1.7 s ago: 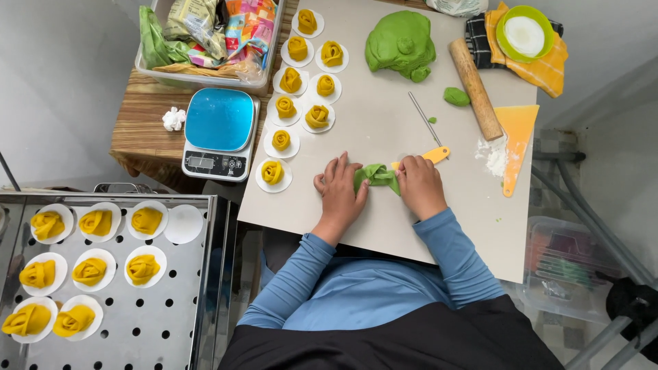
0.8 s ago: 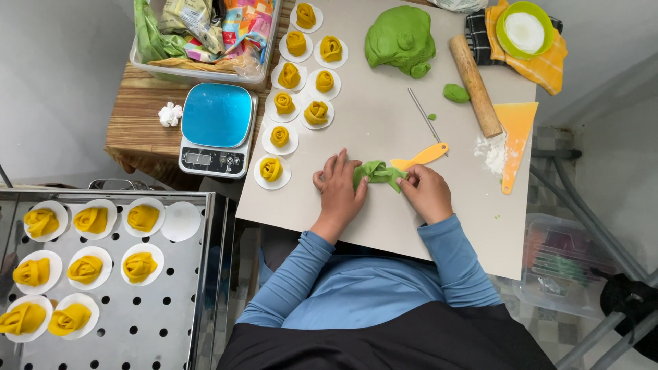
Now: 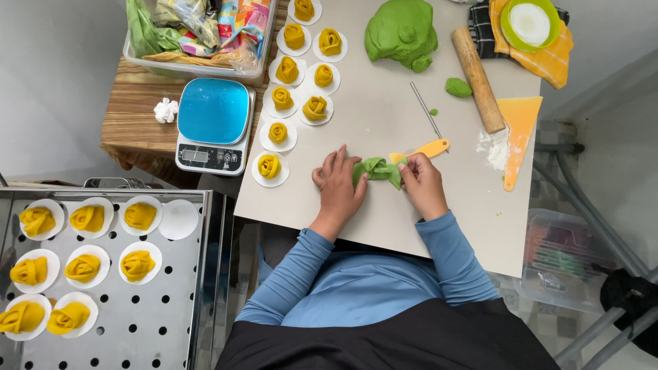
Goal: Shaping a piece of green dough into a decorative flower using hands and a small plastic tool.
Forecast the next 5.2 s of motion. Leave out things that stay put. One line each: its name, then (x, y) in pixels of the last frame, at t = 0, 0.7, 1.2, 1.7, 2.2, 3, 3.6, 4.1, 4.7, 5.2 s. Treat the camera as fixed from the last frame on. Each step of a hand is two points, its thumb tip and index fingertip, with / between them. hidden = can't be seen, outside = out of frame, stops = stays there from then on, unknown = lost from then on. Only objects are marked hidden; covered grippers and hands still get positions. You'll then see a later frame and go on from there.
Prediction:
left hand: (365, 176)/(359, 161) (363, 177)/(359, 162) (380, 187)/(380, 174) (385, 183)/(381, 178) (387, 181)/(383, 182) (387, 178)/(386, 181) (387, 180)/(385, 181) (387, 180)/(387, 179) (387, 178)/(384, 177) (385, 178)/(382, 179)
right hand: (403, 166)/(404, 168) (396, 181)/(401, 163) (402, 173)/(408, 159) (400, 170)/(405, 158) (399, 170)/(400, 159) (401, 168)/(406, 153) (405, 162)/(403, 152) (400, 154)/(401, 143) (391, 150)/(391, 140) (386, 156)/(385, 147)

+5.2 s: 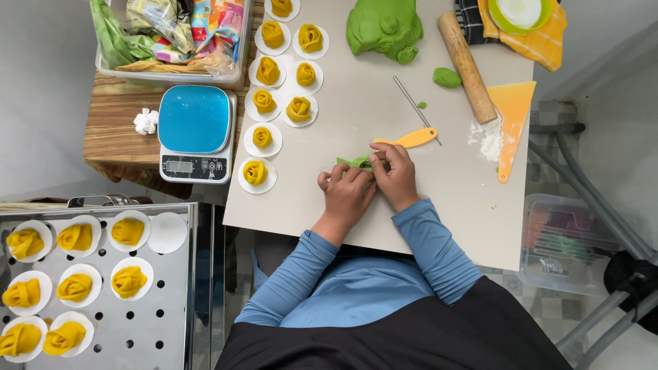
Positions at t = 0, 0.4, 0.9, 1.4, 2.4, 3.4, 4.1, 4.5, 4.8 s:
left hand: (373, 179)/(369, 180) (370, 182)/(369, 181) (371, 183)/(369, 182) (373, 182)/(368, 182) (369, 183)/(365, 181) (366, 181)/(356, 167) (359, 179)/(349, 157) (346, 175)/(347, 159) (342, 165)/(341, 156)
right hand: (372, 157)/(370, 147) (374, 155)/(375, 141) (371, 158)/(368, 141) (375, 145)/(373, 137) (378, 165)/(377, 166) (375, 174)/(379, 155) (376, 172)/(380, 154) (411, 142)/(410, 128) (407, 145)/(409, 134)

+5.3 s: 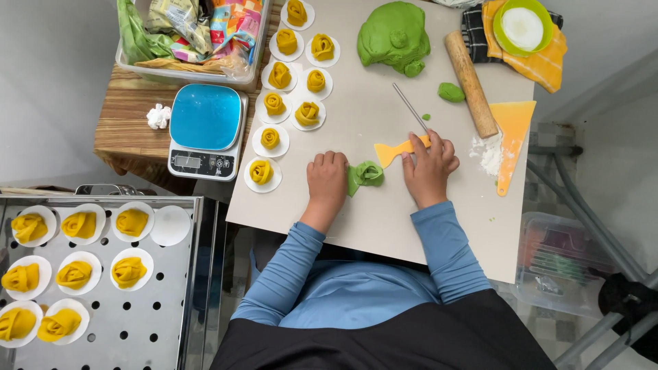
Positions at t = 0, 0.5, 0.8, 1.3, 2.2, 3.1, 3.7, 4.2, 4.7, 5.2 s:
small orange plastic spatula: (402, 148) (405, 155) (406, 162) (393, 192) (350, 199) (420, 161) stops
left hand: (343, 165)/(341, 165) (344, 166)/(342, 166) (353, 166)/(345, 161) (351, 168)/(345, 170) (349, 167)/(347, 163) (351, 170)/(346, 156) (349, 170)/(354, 158) stops
right hand: (407, 154)/(410, 139) (408, 157)/(415, 149) (409, 170)/(421, 168) (396, 204)/(402, 199) (353, 216)/(352, 204) (403, 183)/(407, 174) (364, 186)/(366, 185) (371, 189)/(375, 190) (383, 185)/(385, 187) (378, 184)/(386, 183)

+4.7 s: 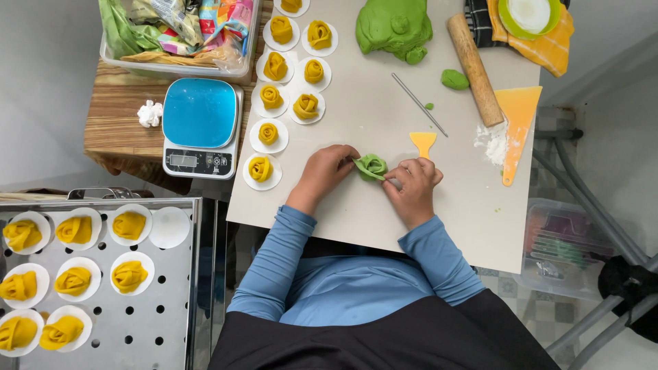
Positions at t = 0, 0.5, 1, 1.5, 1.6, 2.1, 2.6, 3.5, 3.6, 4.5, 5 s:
right hand: (387, 178)/(389, 180) (382, 177)/(390, 176) (384, 174)/(390, 175) (384, 174)/(389, 174) (384, 174)/(389, 174) (383, 174)/(389, 174) (382, 175)/(391, 177) (386, 169)/(391, 171) (386, 168)/(391, 170) (421, 172)/(426, 171) (439, 168)/(447, 160)

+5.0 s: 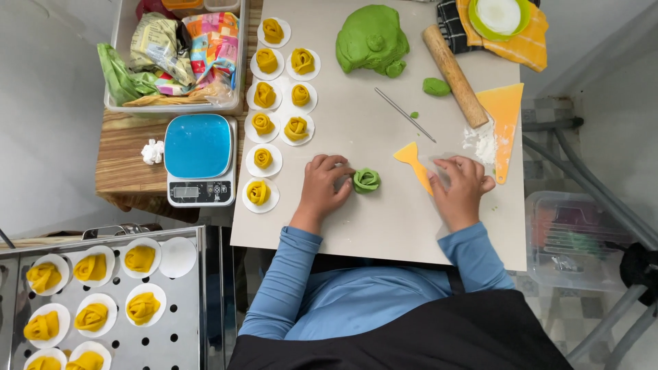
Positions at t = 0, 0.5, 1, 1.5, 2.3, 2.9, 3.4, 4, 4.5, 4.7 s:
small orange plastic spatula: (416, 168) (416, 168) (416, 168) (416, 168) (416, 168) (411, 163) (417, 173) (436, 173) (419, 176) (413, 175)
round white paper liner: hidden (497, 11) (495, 12) (501, 15) (432, 42) (359, 144) stops
left hand: (351, 180)/(352, 173) (341, 167)/(345, 159) (342, 165)/(344, 160) (341, 165)/(342, 160) (342, 162)/(342, 158) (336, 160)/(343, 160) (340, 166)/(344, 165) stops
right hand: (430, 173)/(437, 166) (504, 21)/(506, 14) (491, 24)/(512, 7) (522, 24)/(523, 22) (456, 55)/(460, 47) (404, 161)/(410, 167) (422, 182)/(433, 176) (444, 170)/(448, 166) (424, 166)/(425, 162) (419, 166)/(419, 161)

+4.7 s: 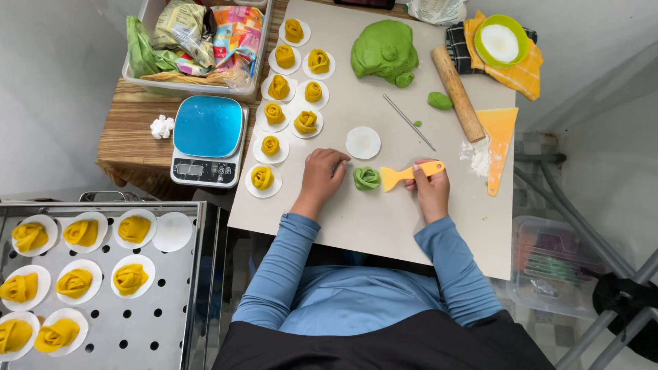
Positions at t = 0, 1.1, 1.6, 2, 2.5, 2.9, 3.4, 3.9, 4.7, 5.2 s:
green dough flower: (366, 178) (361, 175) (367, 164) (363, 166) (360, 168) (360, 166) (360, 166) (354, 169) (347, 163) (340, 166)
small orange plastic spatula: (411, 173) (391, 165) (397, 160) (391, 163) (388, 167) (387, 168) (386, 167) (386, 161) (394, 148) (393, 150)
left hand: (343, 160)/(348, 159) (328, 149)/(345, 150) (370, 181)/(359, 145) (364, 179)/(358, 149) (360, 177)/(354, 152) (359, 176)/(352, 152) (359, 178)/(350, 147) (356, 181)/(349, 156) (358, 177)/(342, 144) (356, 174)/(343, 146)
right hand: (417, 167)/(417, 163) (389, 160)/(388, 155) (399, 154)/(400, 151) (394, 157)/(397, 154) (391, 165)/(393, 160) (388, 168)/(391, 162) (388, 167)/(390, 162) (387, 166)/(389, 162) (397, 154)/(399, 145) (396, 155)/(397, 148)

